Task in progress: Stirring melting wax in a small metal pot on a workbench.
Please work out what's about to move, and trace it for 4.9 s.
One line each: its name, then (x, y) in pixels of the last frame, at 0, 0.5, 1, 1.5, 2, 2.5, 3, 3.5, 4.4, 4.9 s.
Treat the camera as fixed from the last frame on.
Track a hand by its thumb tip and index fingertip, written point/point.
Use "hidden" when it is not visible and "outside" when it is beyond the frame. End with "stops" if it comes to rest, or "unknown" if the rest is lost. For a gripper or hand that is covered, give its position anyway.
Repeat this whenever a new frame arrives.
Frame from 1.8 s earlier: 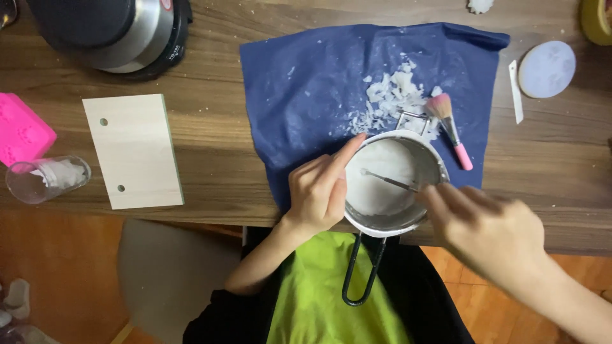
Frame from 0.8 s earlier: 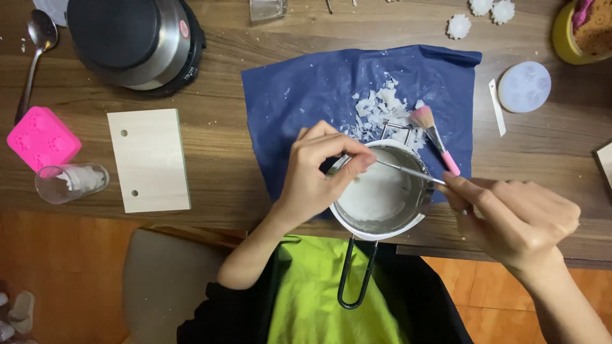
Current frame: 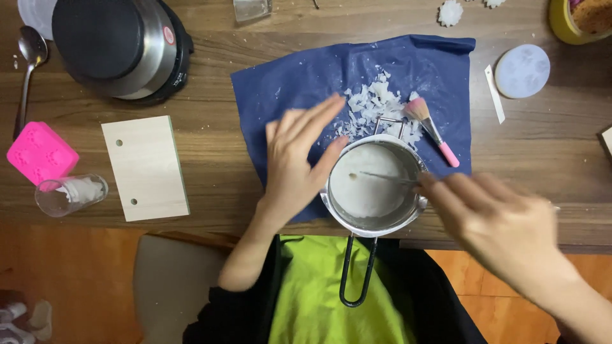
thin metal stirring tool: (405, 181) (379, 191) (361, 190) (375, 174) (378, 175) (377, 189) (371, 184) (373, 186) (364, 176) (361, 172)
left hand: (345, 138)/(345, 104) (361, 244)/(324, 155) (353, 241)/(331, 160) (359, 235)/(331, 156) (368, 233)/(326, 158) (377, 234)/(339, 147) (367, 241)/(322, 146) (366, 238)/(333, 151) stops
right hand: (430, 187)/(429, 184) (411, 204)/(403, 188) (369, 204)/(384, 193) (406, 167)/(405, 183) (412, 165)/(410, 182) (401, 186)/(410, 193) (388, 181)/(397, 182) (377, 192)/(396, 189) (381, 170)/(389, 189) (394, 161)/(408, 187)

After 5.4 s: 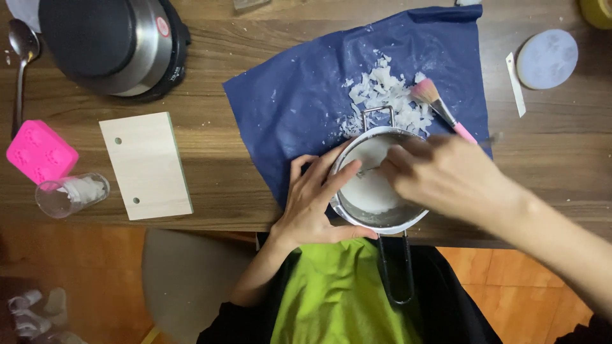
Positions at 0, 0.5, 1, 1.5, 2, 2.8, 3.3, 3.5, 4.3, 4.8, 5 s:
thin metal stirring tool: (373, 170) (399, 193) (385, 187) (380, 195) (378, 181) (384, 178) (383, 171) (379, 171) (405, 182) (425, 147) (436, 137)
left hand: (377, 237)/(359, 160) (380, 239)/(352, 155) (378, 239)/(346, 151) (376, 233)/(345, 155) (379, 237)/(347, 153) (381, 237)/(369, 164) (382, 236)/(371, 168) (382, 237)/(371, 169) (376, 242)/(367, 160) (391, 148)/(389, 142) (387, 129)/(388, 124)
right hand: (415, 163)/(424, 179) (420, 190)/(430, 203) (413, 190)/(415, 184) (395, 199)/(408, 205) (403, 182)/(411, 213) (411, 174)/(414, 187) (401, 171)/(419, 169) (410, 173)/(421, 170) (424, 181)/(439, 174) (436, 151)/(444, 141) (455, 145)/(453, 143)

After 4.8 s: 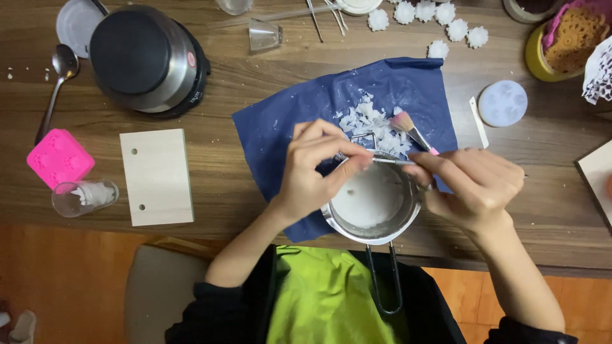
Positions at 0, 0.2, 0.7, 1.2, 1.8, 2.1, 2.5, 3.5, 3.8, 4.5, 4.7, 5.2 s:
thin metal stirring tool: (398, 161) (409, 156) (392, 208) (367, 205) (363, 200) (367, 196) (375, 191) (395, 189) (414, 189) (390, 199) (376, 202) (352, 204)
left hand: (369, 160)/(368, 156) (367, 146)/(368, 142) (335, 132)/(342, 113) (333, 195)/(315, 191) (333, 197)/(323, 207) (334, 195)/(323, 206) (337, 196)/(320, 208) (338, 195)/(319, 208) (340, 187)/(342, 169) (334, 141)/(331, 128) (350, 168)/(335, 151) (337, 183)/(345, 160)
right hand: (407, 165)/(414, 158) (423, 162)/(422, 161) (422, 215)/(411, 212) (388, 218)/(384, 211) (382, 201)/(383, 222) (392, 193)/(384, 199) (399, 190)/(396, 188) (421, 193)/(408, 185) (433, 188)/(432, 183) (426, 204)/(411, 201) (404, 202)/(402, 206) (366, 206)/(374, 225)

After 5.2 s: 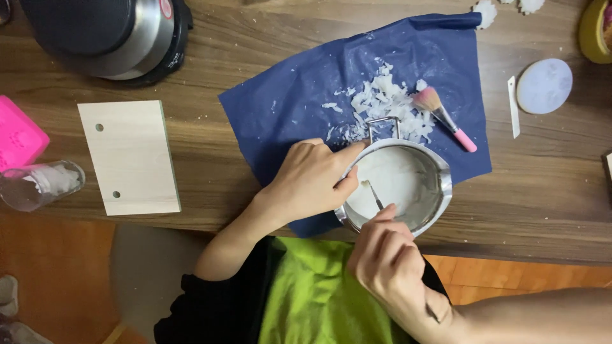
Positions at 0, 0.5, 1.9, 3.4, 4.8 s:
thin metal stirring tool: (378, 202) (378, 193) (395, 181) (395, 195) (377, 194)
left hand: (353, 171)/(363, 144) (353, 169)/(365, 142) (357, 167)/(367, 145) (374, 163)/(346, 156) (352, 173)/(370, 141)
right hand: (394, 206)/(402, 228) (402, 192)/(404, 209) (420, 185)/(418, 182) (435, 200)/(428, 198) (394, 194)/(404, 214)

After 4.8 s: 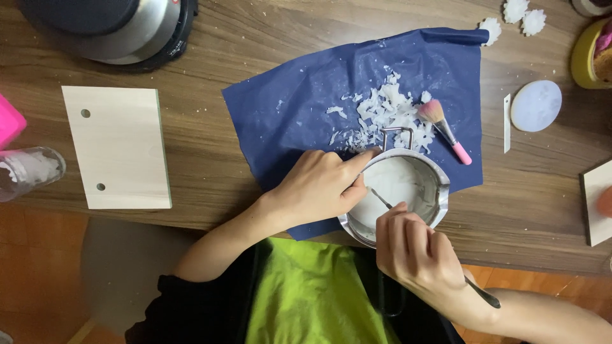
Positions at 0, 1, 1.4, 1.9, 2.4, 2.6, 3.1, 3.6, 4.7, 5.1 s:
thin metal stirring tool: (385, 203) (386, 197) (387, 192) (392, 189) (435, 170) (428, 165) (424, 159) (413, 162) (402, 202) (395, 198)
small steel pot with black handle: (394, 199) (396, 199) (398, 199) (398, 198) (409, 200) stops
left hand: (357, 178)/(377, 147) (361, 181)/(375, 147) (363, 181)/(375, 146) (361, 176)/(375, 149) (376, 148)/(385, 147) (382, 152)/(379, 158) (375, 150)/(371, 153) (392, 168)/(390, 148) (385, 171)/(374, 158) (378, 165)/(342, 181)
right hand: (403, 204)/(411, 224) (411, 197)/(413, 218) (407, 189)/(407, 199) (413, 190)/(420, 192) (447, 174)/(457, 169) (438, 170)/(445, 158) (441, 162)/(443, 156) (430, 165)/(428, 157) (434, 210)/(428, 219) (430, 212)/(424, 228)

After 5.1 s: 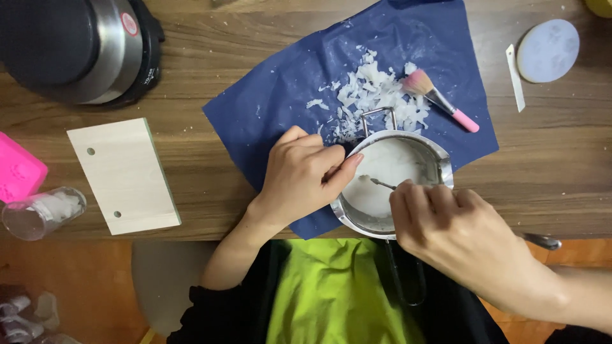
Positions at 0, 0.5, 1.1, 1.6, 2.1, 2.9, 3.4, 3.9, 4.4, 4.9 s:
thin metal stirring tool: (387, 185) (377, 180) (369, 178) (370, 180) (375, 175) (391, 193) (415, 186) (416, 168) (473, 175) (436, 224)
left hand: (360, 155)/(326, 177) (360, 155)/(326, 177) (361, 155)/(326, 177) (359, 155)/(325, 179) (359, 155)/(326, 180) (359, 157)/(326, 182) (365, 178)/(371, 179) (360, 153)/(356, 159) (365, 149)/(367, 154) (374, 245)/(364, 233)
right hand: (425, 194)/(423, 213) (416, 197)/(407, 212) (398, 193)/(391, 220) (395, 193)/(398, 202) (407, 181)/(409, 193) (416, 200)/(416, 198) (421, 187)/(438, 181) (435, 170)/(435, 165) (609, 232)/(560, 205) (478, 324)/(459, 293)

